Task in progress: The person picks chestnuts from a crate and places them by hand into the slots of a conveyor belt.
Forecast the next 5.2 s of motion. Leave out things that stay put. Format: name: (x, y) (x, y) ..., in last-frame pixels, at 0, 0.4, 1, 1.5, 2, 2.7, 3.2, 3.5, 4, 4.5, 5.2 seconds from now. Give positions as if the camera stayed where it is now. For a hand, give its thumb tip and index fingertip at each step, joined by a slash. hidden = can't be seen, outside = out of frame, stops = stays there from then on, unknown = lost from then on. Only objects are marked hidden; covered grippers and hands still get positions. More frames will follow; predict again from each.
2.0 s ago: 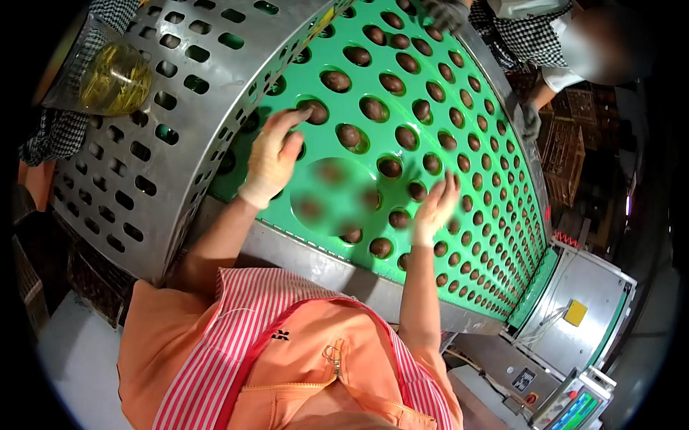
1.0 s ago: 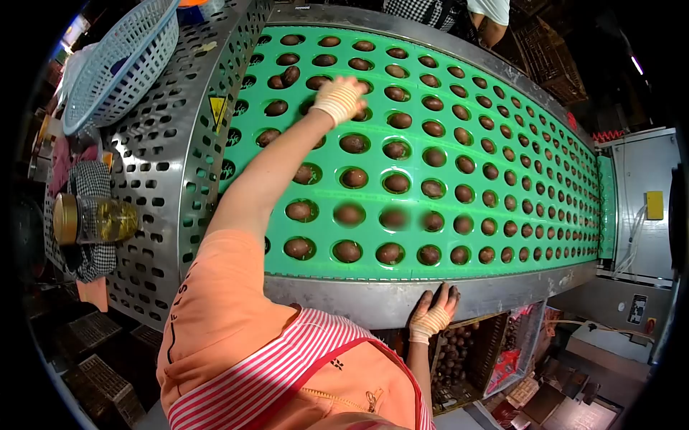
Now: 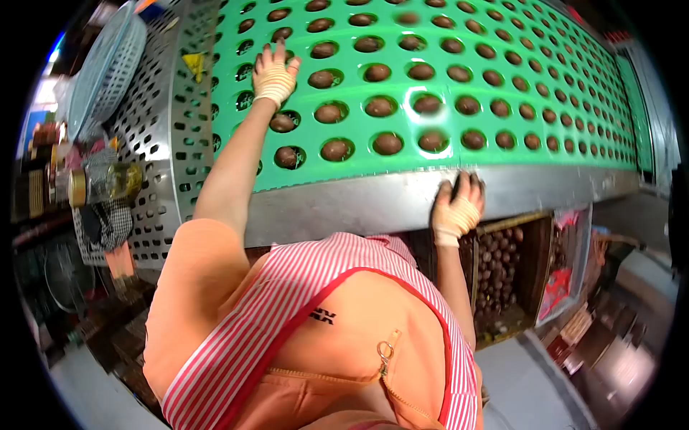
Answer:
handful of brown chestnuts: hidden hidden hidden (439, 281) (436, 286) (429, 287) (428, 292) (428, 291) (438, 302) (350, 260) (259, 146)
left hand: (298, 60)/(281, 41) (348, 106)/(335, 72) (429, 284)/(445, 276) (421, 283)/(446, 261) (421, 291)/(447, 258) (415, 299)/(440, 269) (422, 306)/(439, 277) (423, 306)/(444, 276) (433, 314)/(451, 285) (349, 283)/(358, 219) (241, 160)/(239, 139)
right hand: (447, 182)/(465, 172) (425, 250)/(449, 233) (452, 286)/(467, 281) (445, 291)/(458, 281) (458, 288)/(456, 277) (448, 281)/(442, 272) (446, 290)/(434, 279) (448, 287)/(434, 280) (453, 298)/(443, 290) (359, 254)/(351, 226) (270, 108)/(293, 100)

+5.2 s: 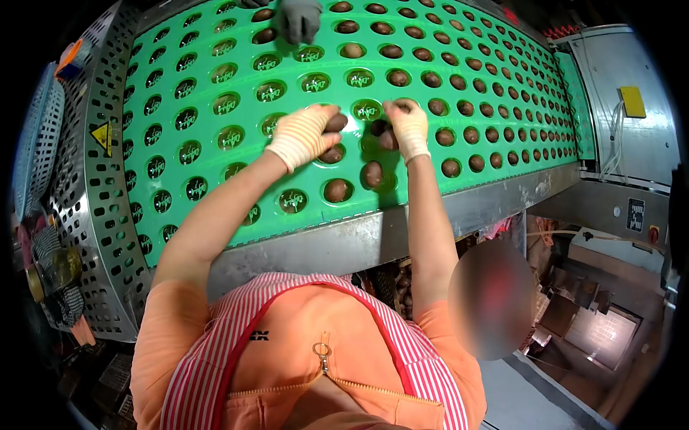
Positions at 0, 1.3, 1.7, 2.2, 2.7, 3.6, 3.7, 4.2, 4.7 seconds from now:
handful of brown chestnuts: (355, 133) (331, 155) hidden hidden hidden hidden hidden hidden hidden
handful of brown chestnuts: hidden hidden hidden hidden (407, 299) (415, 294) (411, 290) (419, 286) (459, 299)
left hand: (337, 139)/(334, 117) (327, 165)/(332, 151) (363, 89)/(371, 75) (340, 192)/(352, 178) (440, 283)/(433, 273) (433, 296)/(425, 274) (422, 297)/(424, 272) (422, 300)/(430, 276) (462, 314)/(472, 288)
right hand: (383, 104)/(391, 106) (416, 236)/(421, 227) (428, 312)/(431, 305) (435, 337)/(438, 333) (423, 309)/(424, 305) (444, 290)/(422, 283) (440, 288)/(417, 280) (440, 285)/(426, 276) (479, 294)/(463, 279)

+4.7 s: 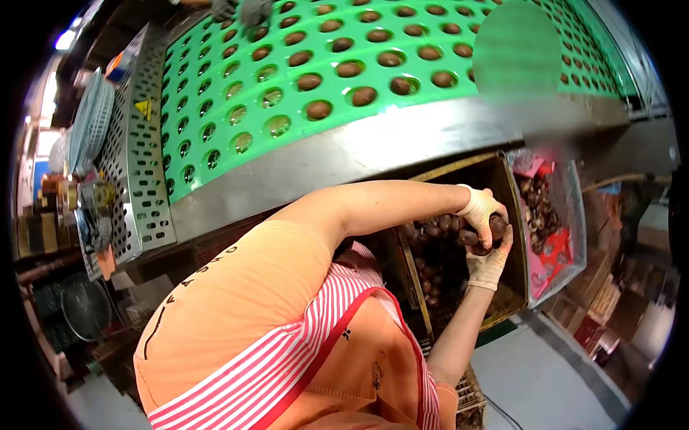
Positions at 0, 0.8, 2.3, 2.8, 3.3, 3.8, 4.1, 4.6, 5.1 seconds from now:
handful of brown chestnuts: (484, 234) (217, 116) hidden hidden hidden hidden hidden hidden hidden
handful of brown chestnuts: hidden hidden hidden hidden (462, 225) (462, 225) (460, 220) (452, 228) (447, 225)
left hand: (486, 251)/(503, 221) (215, 123)/(220, 110) (215, 164)/(207, 148) (253, 72)/(241, 63) (343, 71)/(341, 56) (471, 205)/(466, 189) (469, 208)/(471, 193) (464, 233)/(468, 204) (458, 241)/(471, 215)
right hand: (512, 226)/(492, 213) (215, 102)/(231, 100) (227, 150)/(236, 141) (328, 187)/(335, 176) (480, 269)/(475, 272) (487, 236)/(481, 241) (486, 225)/(472, 228) (475, 226)/(469, 224) (471, 224)/(454, 221)

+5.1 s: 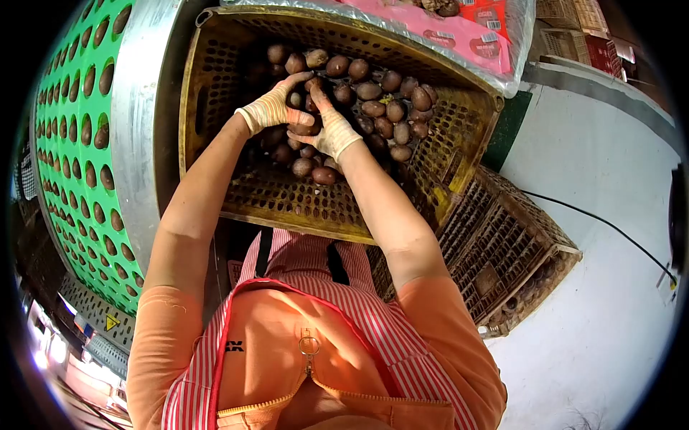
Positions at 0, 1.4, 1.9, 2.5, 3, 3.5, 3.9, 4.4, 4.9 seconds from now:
handful of brown chestnuts: (305, 110) (131, 311) (148, 301) (153, 311) hidden hidden hidden hidden hidden
left hand: (314, 125)/(311, 72) (142, 329)/(114, 325) (149, 313)/(144, 313) (147, 322)/(141, 318) (137, 313)/(135, 310) (159, 320)/(156, 316) (151, 311)/(137, 305) (126, 302)/(121, 298) (127, 284)/(118, 290)
right hand: (311, 86)/(308, 96) (128, 328)/(121, 308) (124, 292)/(116, 291) (127, 313)/(126, 317) (102, 261)/(98, 253) (127, 258)/(117, 254) (127, 256)/(118, 254) (134, 247)/(123, 245) (131, 252)/(122, 246)

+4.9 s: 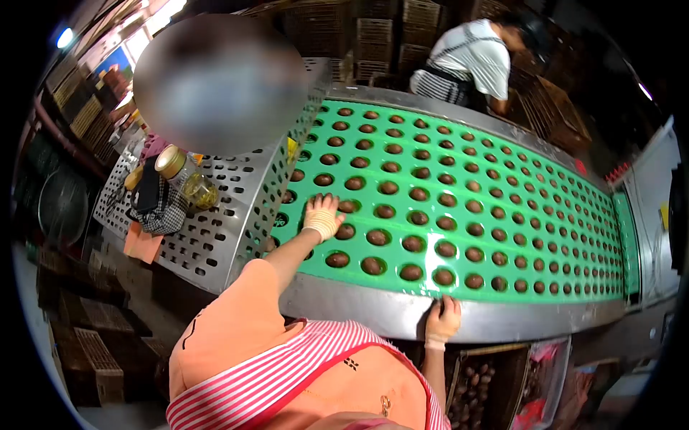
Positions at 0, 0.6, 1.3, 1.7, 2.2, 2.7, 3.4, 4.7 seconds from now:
small handful of brown chestnuts: hidden hidden (487, 373) (479, 362) (476, 363) (482, 381) (431, 277) (429, 230)
small handful of brown chestnuts: hidden hidden (464, 410) (467, 404) (465, 401) (476, 411) (500, 304) (405, 265)
left hand: (339, 214)/(335, 195) (389, 282)/(395, 261) (476, 382)/(488, 378) (466, 366)/(480, 373) (463, 372)/(476, 369) (473, 388)/(485, 377) (432, 296)/(440, 269) (431, 239)/(439, 230)
right hand: (439, 302)/(445, 295) (480, 402)/(486, 398) (460, 406)/(469, 408) (464, 398)/(472, 400) (463, 396)/(467, 398) (484, 407)/(478, 403) (483, 306)/(500, 291) (395, 283)/(393, 266)

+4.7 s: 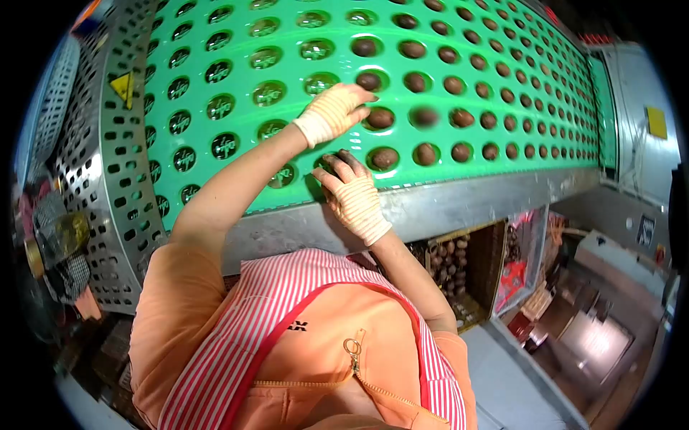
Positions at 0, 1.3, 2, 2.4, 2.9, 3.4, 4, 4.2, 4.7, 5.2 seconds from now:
small handful of brown chestnuts: hidden (428, 252) (426, 252) (450, 276) (398, 208) (281, 94) (279, 69) (286, 90) hidden hidden
small handful of brown chestnuts: hidden (438, 274) (454, 289) (463, 326) (444, 209) (339, 88) hidden hidden hidden hidden
left hand: (367, 114)/(376, 97) (424, 265)/(432, 246) (423, 269)/(427, 251) (437, 289)/(441, 279) (411, 231)/(413, 198) (298, 108)/(282, 78) (287, 73)/(290, 55) (284, 103)/(293, 89) (283, 143)/(291, 129) (472, 268)/(477, 251)
right hand: (330, 194)/(319, 173) (428, 276)/(437, 267) (460, 288)/(459, 278) (481, 329)/(478, 312) (426, 213)/(447, 189) (346, 112)/(331, 97) (356, 73)/(361, 61) (331, 91)/(325, 77) (380, 206)/(383, 189) (461, 273)/(467, 266)

